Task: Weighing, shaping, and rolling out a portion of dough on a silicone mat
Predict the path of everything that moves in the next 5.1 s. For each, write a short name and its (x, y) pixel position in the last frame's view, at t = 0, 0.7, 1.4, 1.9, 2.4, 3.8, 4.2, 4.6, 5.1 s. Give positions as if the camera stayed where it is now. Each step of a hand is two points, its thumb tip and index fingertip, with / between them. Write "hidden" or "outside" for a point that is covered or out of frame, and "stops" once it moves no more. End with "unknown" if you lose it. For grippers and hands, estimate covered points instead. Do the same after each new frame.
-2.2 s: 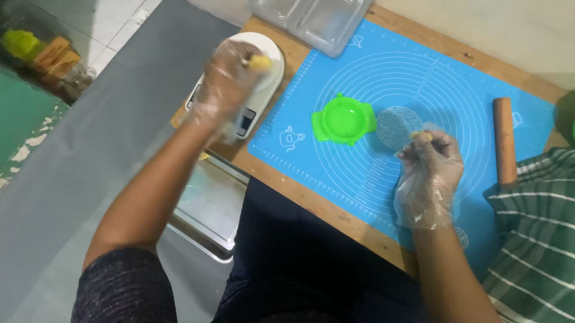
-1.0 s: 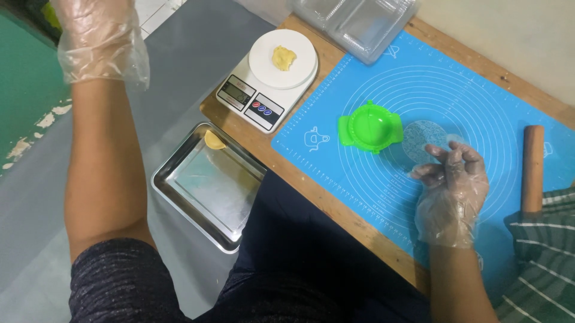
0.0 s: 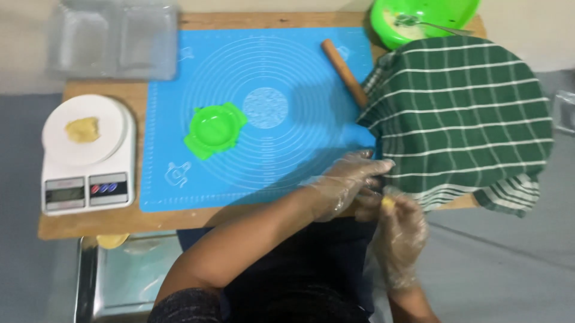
yellow dough portion: (83, 130) (83, 130) (83, 130) (83, 130) hidden (277, 102) (285, 99) (282, 104) (279, 93)
green plastic dumpling mold: (216, 129) (216, 129) (216, 129) (193, 108) (174, 106) stops
green checkered towel: (460, 121) (465, 125) (445, 124) stops
left hand: (398, 160)/(374, 152) (451, 155)/(427, 159) (394, 189)/(381, 203) (213, 119)/(216, 107) (88, 115)/(58, 106) (277, 98)/(271, 80) (285, 97)/(276, 84) (281, 99)/(271, 89) (279, 93)/(274, 87)
right hand: (375, 202)/(384, 193) (395, 196)/(391, 195) (393, 242)/(395, 241) (325, 212)/(324, 199) (303, 89)/(307, 71) (274, 107)/(274, 90) (282, 96)/(284, 86) (262, 110)/(272, 96) (271, 99)/(273, 88)

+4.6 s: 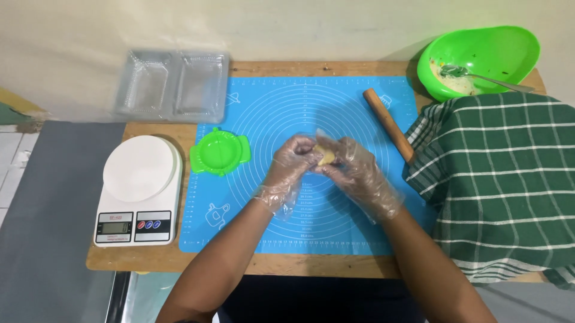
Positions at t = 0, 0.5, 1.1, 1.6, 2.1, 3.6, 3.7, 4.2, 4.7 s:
yellow dough portion: (325, 156) (323, 145) (326, 148) (322, 143) (324, 148) (318, 148) (317, 147) (323, 151) (327, 159)
right hand: (308, 165)/(319, 152) (316, 152)/(318, 142) (314, 156)/(322, 132) (322, 148)/(322, 132) (326, 148)/(330, 138) (316, 155)/(324, 144) (322, 153)/(326, 146) (323, 145)/(326, 138) (321, 164)/(327, 154)

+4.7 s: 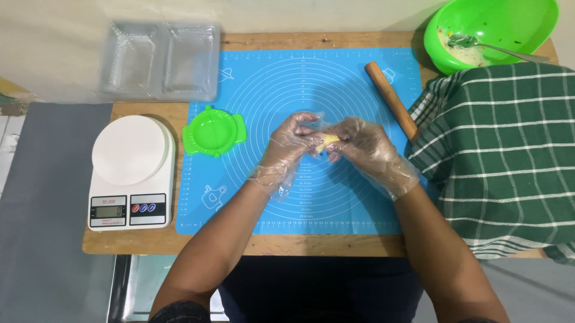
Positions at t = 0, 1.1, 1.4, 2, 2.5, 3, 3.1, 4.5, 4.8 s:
yellow dough portion: (327, 141) (322, 131) (323, 133) (320, 141) (325, 131) (325, 132) (327, 136) (321, 131) (322, 132)
left hand: (328, 134)/(315, 114) (316, 129)/(313, 126) (322, 134)/(319, 118) (319, 124)/(316, 120) (316, 130)/(317, 122) (322, 127)/(317, 125) (324, 130)/(319, 125) (314, 125)/(315, 120) (316, 129)/(320, 119)
right hand: (321, 147)/(328, 136) (318, 134)/(327, 127) (323, 132)/(323, 117) (312, 135)/(313, 123) (328, 127)/(334, 125) (322, 131)/(329, 125) (325, 128)/(331, 123) (316, 137)/(320, 121) (328, 130)/(331, 120)

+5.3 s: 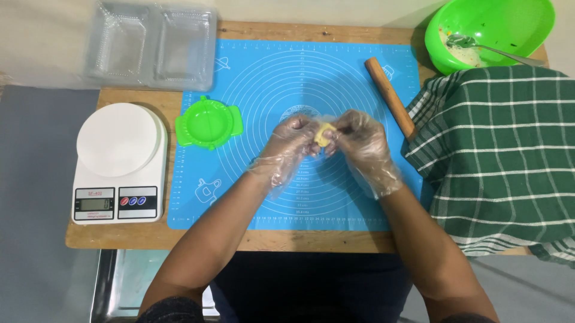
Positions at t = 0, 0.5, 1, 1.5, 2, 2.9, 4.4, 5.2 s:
yellow dough portion: (323, 135) (322, 132) (323, 136) (321, 128) (324, 139) (322, 128) (322, 129) (323, 121)
right hand: (320, 133)/(328, 129) (317, 134)/(324, 127) (315, 130)/(327, 125) (317, 131)/(323, 121) (322, 128)/(328, 122) (311, 138)/(318, 111) (324, 125)/(330, 118) (317, 130)/(326, 112)

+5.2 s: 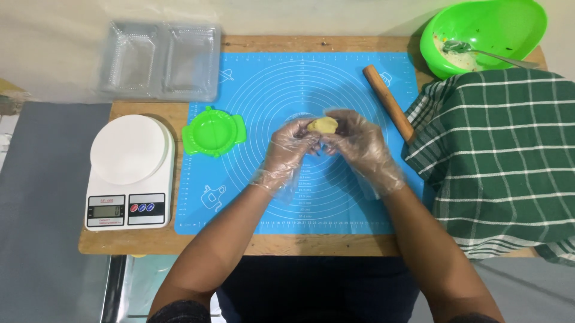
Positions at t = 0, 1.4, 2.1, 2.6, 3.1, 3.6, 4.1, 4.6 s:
yellow dough portion: (323, 126) (327, 131) (319, 130) (322, 130) (322, 132) (319, 138) (322, 130) (321, 127)
left hand: (323, 133)/(318, 124) (328, 138)/(324, 123) (316, 125)/(312, 115) (318, 129)/(314, 123) (325, 133)/(320, 132) (312, 129)/(312, 131) (324, 135)/(315, 120) (326, 134)/(318, 116)
right hand: (317, 135)/(326, 117) (336, 124)/(331, 117) (316, 140)/(320, 121) (322, 134)/(327, 121) (324, 129)/(331, 130) (309, 141)/(317, 127) (317, 138)/(323, 117) (318, 129)/(320, 113)

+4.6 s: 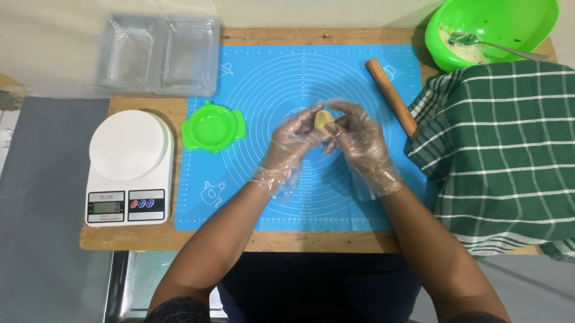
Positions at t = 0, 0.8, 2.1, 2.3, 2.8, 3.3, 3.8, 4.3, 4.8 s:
yellow dough portion: (323, 121) (325, 129) (321, 125) (320, 125) (323, 130) (322, 131) (323, 136) (324, 133) (325, 130)
left hand: (329, 128)/(321, 109) (325, 126)/(319, 118) (315, 121)/(314, 123) (316, 121)/(316, 114) (319, 125)/(318, 117) (317, 123)/(321, 118) (322, 128)/(319, 115) (319, 121)/(317, 123) (322, 127)/(321, 124)
right hand: (321, 123)/(323, 106) (316, 136)/(323, 116) (324, 127)/(325, 121) (321, 124)/(327, 113) (334, 128)/(330, 121) (321, 133)/(326, 128) (315, 142)/(321, 126) (310, 140)/(316, 127) (313, 130)/(316, 118)

